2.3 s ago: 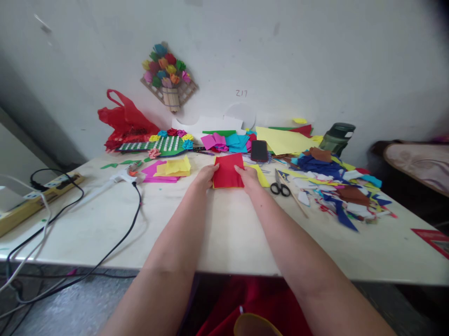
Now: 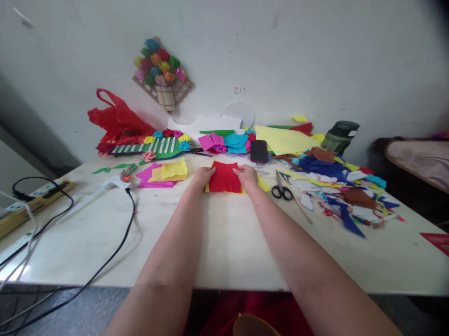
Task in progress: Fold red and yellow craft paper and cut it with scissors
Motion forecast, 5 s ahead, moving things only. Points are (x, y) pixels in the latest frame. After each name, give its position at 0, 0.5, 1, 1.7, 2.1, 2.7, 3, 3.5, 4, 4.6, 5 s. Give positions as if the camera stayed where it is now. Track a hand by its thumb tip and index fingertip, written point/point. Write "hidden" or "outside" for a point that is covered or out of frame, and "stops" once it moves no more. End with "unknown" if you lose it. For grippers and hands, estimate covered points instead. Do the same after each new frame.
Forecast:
red craft paper square: (225, 177) (225, 179) (225, 178) (227, 177) (228, 166) (221, 148) (218, 160) (221, 176) (223, 180) stops
left hand: (218, 169)/(218, 173) (217, 171)/(218, 172) (216, 170)/(218, 171) (217, 174)/(218, 172) (212, 173)/(218, 171) (213, 173)/(210, 163) (213, 171)/(212, 163) (212, 174)/(212, 165) (212, 175)/(212, 167) stops
right hand: (233, 169)/(236, 170) (237, 172)/(237, 169) (234, 171)/(236, 169) (233, 172)/(236, 164) (238, 161)/(241, 160) (229, 141)/(233, 140) (228, 156)/(228, 154) (234, 163)/(228, 169) (229, 170)/(229, 170) (227, 172)/(228, 173) (227, 173)/(226, 173)

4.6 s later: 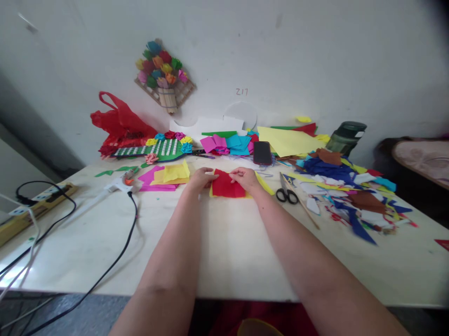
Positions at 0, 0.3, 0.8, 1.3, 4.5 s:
yellow craft paper strip: (248, 193) (248, 193) (248, 193) (248, 193) (252, 182)
right hand: (230, 175)/(230, 176) (230, 176)/(229, 176) (230, 177)/(229, 176) (219, 185)/(217, 174) (215, 187)/(217, 175)

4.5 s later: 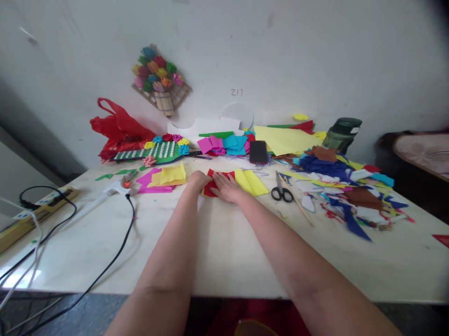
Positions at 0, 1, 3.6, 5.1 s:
red craft paper square: (217, 183) (219, 182) (228, 180) (233, 177)
right hand: (210, 187)/(213, 175) (221, 184)/(223, 173) (227, 187)/(228, 175) (231, 187)/(231, 175)

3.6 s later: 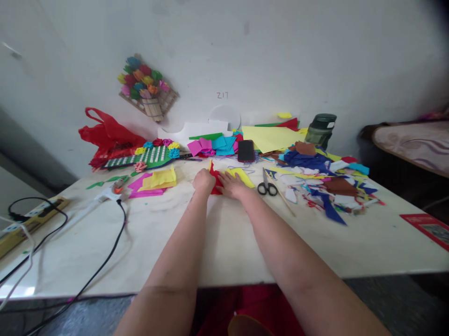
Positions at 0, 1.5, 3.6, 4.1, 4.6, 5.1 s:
red craft paper square: (217, 180) (222, 176) hidden (198, 169) stops
yellow craft paper strip: (240, 176) (240, 176) hidden (215, 171) (214, 171) (209, 171)
black-handled scissors: (267, 185) (267, 185) (261, 178) (263, 177) (234, 159) (222, 174)
right hand: (215, 186)/(217, 175) (220, 186)/(220, 175) (261, 183)/(261, 180) (262, 180)/(265, 180) (231, 164)/(232, 162) (220, 178)/(220, 178)

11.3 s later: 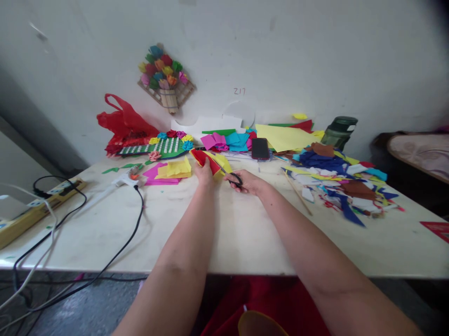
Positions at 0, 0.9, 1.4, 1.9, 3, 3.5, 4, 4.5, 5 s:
left hand: (207, 157)/(201, 155) (210, 157)/(209, 158) (210, 157)/(208, 157) (209, 157)/(208, 157) (213, 157)/(211, 158) (212, 157)/(210, 158) (215, 157)/(213, 158) (215, 157)/(215, 159) (218, 157)/(217, 159)

